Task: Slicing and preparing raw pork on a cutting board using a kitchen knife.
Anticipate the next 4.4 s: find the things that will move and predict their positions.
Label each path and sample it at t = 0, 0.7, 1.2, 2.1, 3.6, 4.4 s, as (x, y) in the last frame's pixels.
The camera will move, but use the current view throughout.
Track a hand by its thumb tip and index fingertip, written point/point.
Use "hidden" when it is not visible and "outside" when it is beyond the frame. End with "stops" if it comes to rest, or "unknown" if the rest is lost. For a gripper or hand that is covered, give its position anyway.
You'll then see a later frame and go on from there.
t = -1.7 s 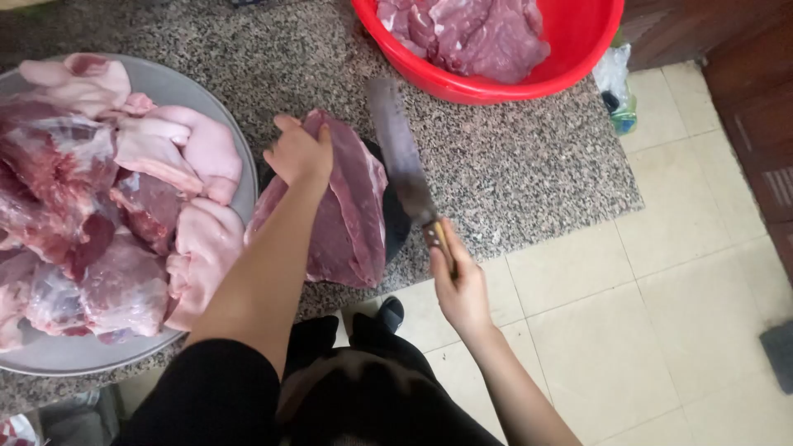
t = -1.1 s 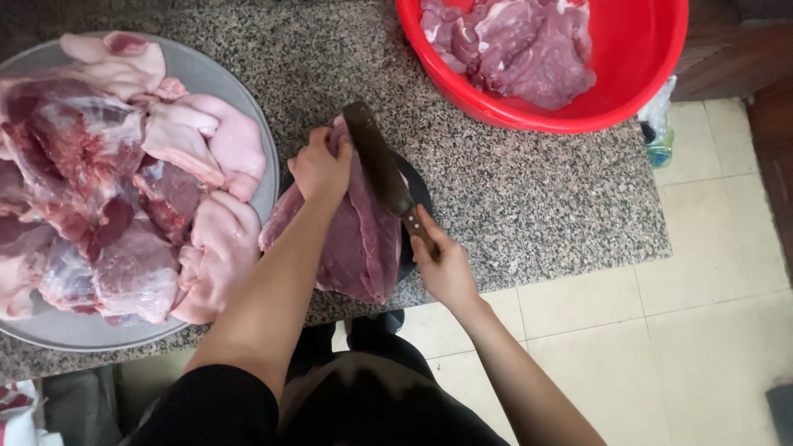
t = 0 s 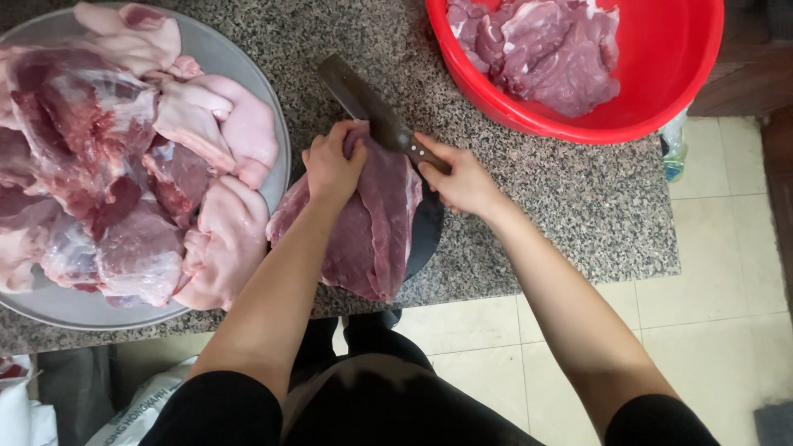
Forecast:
cleaver with wooden handle: (377, 114) (418, 180) (436, 178) (411, 159) (429, 192) (403, 148)
large slab of lean pork: (364, 221) (362, 220) (353, 217) (334, 219) (341, 212) (348, 218)
left hand: (361, 145)/(359, 127) (355, 143)/(340, 132) (365, 166)/(334, 156) (347, 164)/(317, 168) (341, 181)/(321, 191) (342, 161)/(331, 160)
right hand: (421, 169)/(414, 133) (459, 237)/(451, 198) (472, 254)/(480, 214) (464, 211)/(453, 175) (496, 227)/(472, 198) (457, 197)/(441, 162)

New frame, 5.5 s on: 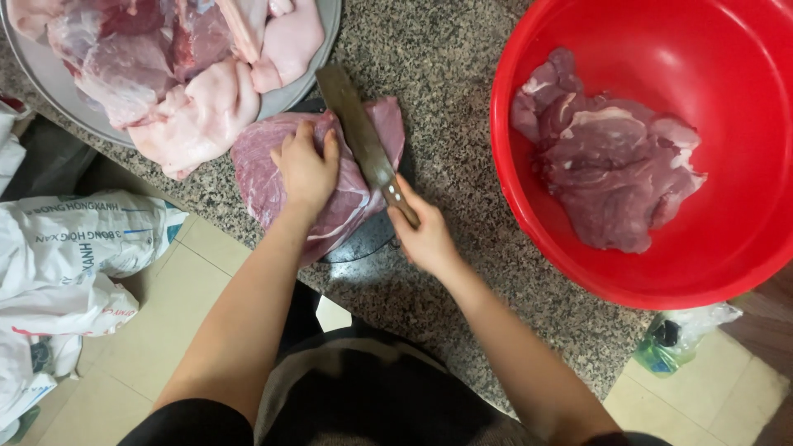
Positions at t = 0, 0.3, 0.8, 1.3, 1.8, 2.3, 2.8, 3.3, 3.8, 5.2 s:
cleaver with wooden handle: (365, 142) (379, 190) (403, 188) (349, 131) (338, 151) (369, 222) (393, 176) (314, 127) (296, 116) (300, 132)
left hand: (332, 135)/(318, 130) (326, 132)/(312, 129) (308, 138)/(290, 157) (317, 156)/(299, 164) (307, 160)/(298, 158) (274, 158)/(280, 160) (260, 162)/(253, 163) (264, 155)/(268, 139) (251, 158)/(258, 145) (232, 175)/(239, 167)
right hand: (391, 216)/(396, 176) (404, 262)/(408, 222) (439, 265)/(441, 227) (378, 204)/(384, 165) (369, 216)/(372, 173) (409, 292)/(409, 251) (436, 258)/(439, 214) (347, 200)/(354, 161) (340, 191)/(343, 149) (340, 195)/(344, 153)

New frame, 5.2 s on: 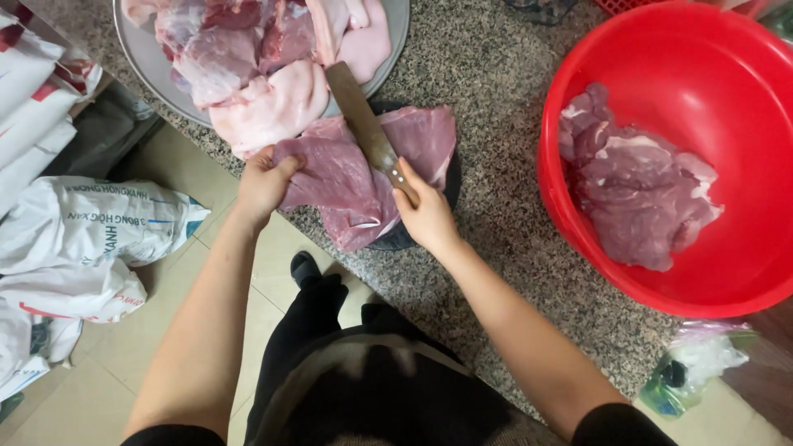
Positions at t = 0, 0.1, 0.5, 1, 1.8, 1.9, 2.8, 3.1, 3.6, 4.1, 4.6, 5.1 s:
cleaver with wooden handle: (368, 130) (364, 127) (384, 186) (404, 184) (379, 202) (384, 210) (359, 164) (370, 220) (390, 170) (353, 162) (331, 150) (367, 187)
large slab of lean pork: (365, 171) (364, 171) (359, 168) (359, 171) (366, 163) (368, 156) (349, 146) (355, 148) (348, 156) (338, 167) (338, 167) (329, 170)
left hand: (296, 160)/(302, 156) (295, 160)/(302, 155) (285, 167)/(289, 161) (277, 177)/(278, 181) (277, 141)/(287, 143) (273, 135)/(283, 141) (250, 116)/(260, 122) (250, 106)/(255, 113) (240, 121)/(247, 126) (240, 154)/(251, 154) (228, 171)/(242, 166) (210, 187)/(224, 179)
right hand: (393, 191)/(402, 155) (392, 189)/(400, 154) (412, 253)/(416, 215) (429, 256)/(437, 220) (402, 269)/(411, 233) (407, 281)/(416, 246) (369, 241)/(386, 208) (385, 291)/(400, 257) (400, 248)/(418, 213) (379, 229)/(387, 193) (364, 213)/(368, 176) (407, 255)/(407, 217)

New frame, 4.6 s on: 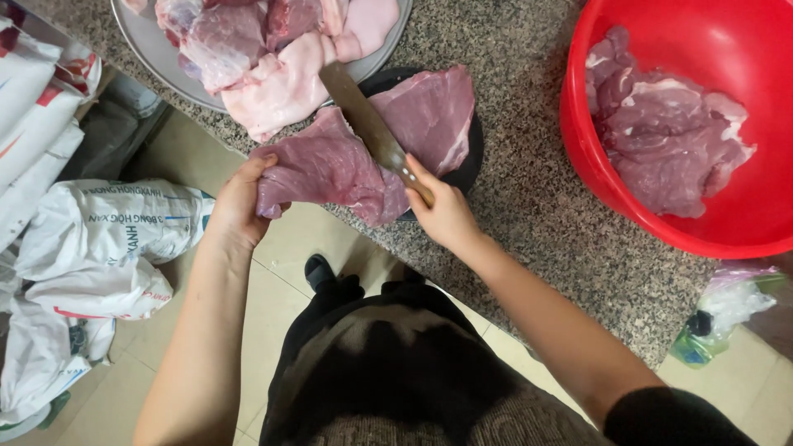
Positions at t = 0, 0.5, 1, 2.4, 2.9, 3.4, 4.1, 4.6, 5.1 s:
cleaver with wooden handle: (370, 129) (406, 166) (363, 134) (369, 178) (415, 186) (378, 181) (407, 215) (347, 167) (396, 218)
large slab of lean pork: (377, 146) (369, 151) (370, 151) (377, 164) (373, 174) stops
left hand: (269, 157)/(281, 151) (251, 174)/(262, 166) (249, 169)/(260, 168) (241, 227)/(251, 223) (242, 250)/(250, 249) (246, 240)/(252, 238) (241, 236)/(246, 233) (241, 232)/(248, 230) (241, 255)/(246, 256)
right hand: (407, 191)/(408, 153) (451, 231)/(448, 194) (408, 194)/(405, 156) (423, 231)/(413, 192) (470, 251)/(462, 212) (416, 249)/(418, 212) (452, 282)/(453, 250) (397, 223)/(390, 192) (447, 273)/(439, 240)

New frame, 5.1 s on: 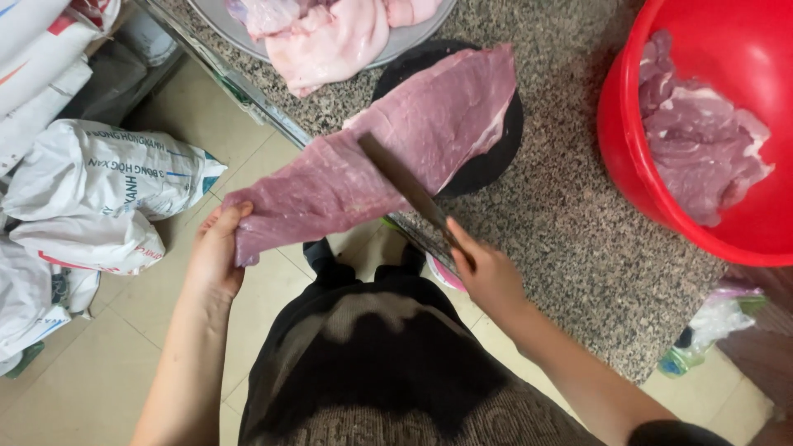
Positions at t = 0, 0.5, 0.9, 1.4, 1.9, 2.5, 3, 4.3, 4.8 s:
cleaver with wooden handle: (409, 191) (399, 176) (348, 134) (400, 184) (432, 222) (351, 167) (396, 215) (732, 224) (729, 333)
large slab of lean pork: (390, 146) (393, 151) (391, 142) (397, 147) (391, 155) (431, 122) stops
long thin pork slice: hidden hidden hidden hidden hidden (292, 237) (265, 244) outside (684, 165)
left hand: (243, 206)/(247, 208) (236, 217)/(243, 214) (240, 219)/(245, 216) (241, 223)/(247, 218) (201, 248)/(207, 238) (205, 249)/(212, 244) (186, 249)/(188, 240) outside (577, 255)/(601, 244)
right hand: (453, 252)/(449, 218) (445, 247)/(446, 213) (392, 195)/(387, 162) (446, 240)/(442, 208) (481, 286)/(479, 249) (400, 222)/(390, 190) (448, 271)/(442, 240) (610, 287)/(665, 281) (627, 357)/(670, 368)

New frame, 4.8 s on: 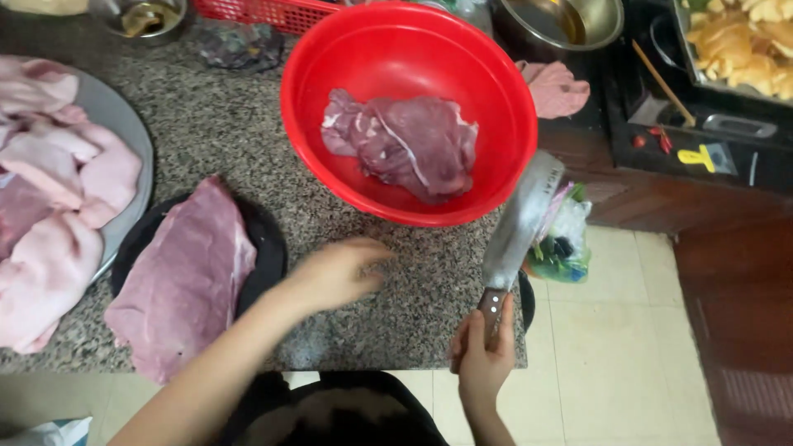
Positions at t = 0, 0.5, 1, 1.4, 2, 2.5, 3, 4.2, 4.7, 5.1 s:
cleaver with wooden handle: (518, 238) (389, 191) (326, 197) (334, 198) (337, 214) (343, 219) (388, 238) (391, 214) (323, 220) (299, 212)
large slab of lean pork: (183, 280) (199, 277) (167, 283) (178, 268) (195, 252) (191, 265) (186, 281) (137, 233) (185, 247) (190, 251)
left hand: (377, 282)/(390, 255) (176, 261)/(148, 255) (180, 265)/(182, 259) (170, 232)/(197, 222) (181, 301)/(187, 300) (132, 322)/(140, 317) (201, 274)/(248, 226) (72, 233)/(86, 217) (209, 297)/(214, 296) (233, 288)/(232, 287)
right hand: (477, 316)/(513, 292) (372, 295)/(403, 257) (312, 304)/(345, 261) (317, 308)/(352, 267) (324, 318)/(355, 279) (330, 323)/(360, 284) (357, 340)/(393, 305) (363, 314)/(401, 278) (321, 327)/(347, 284) (309, 317)/(331, 273)

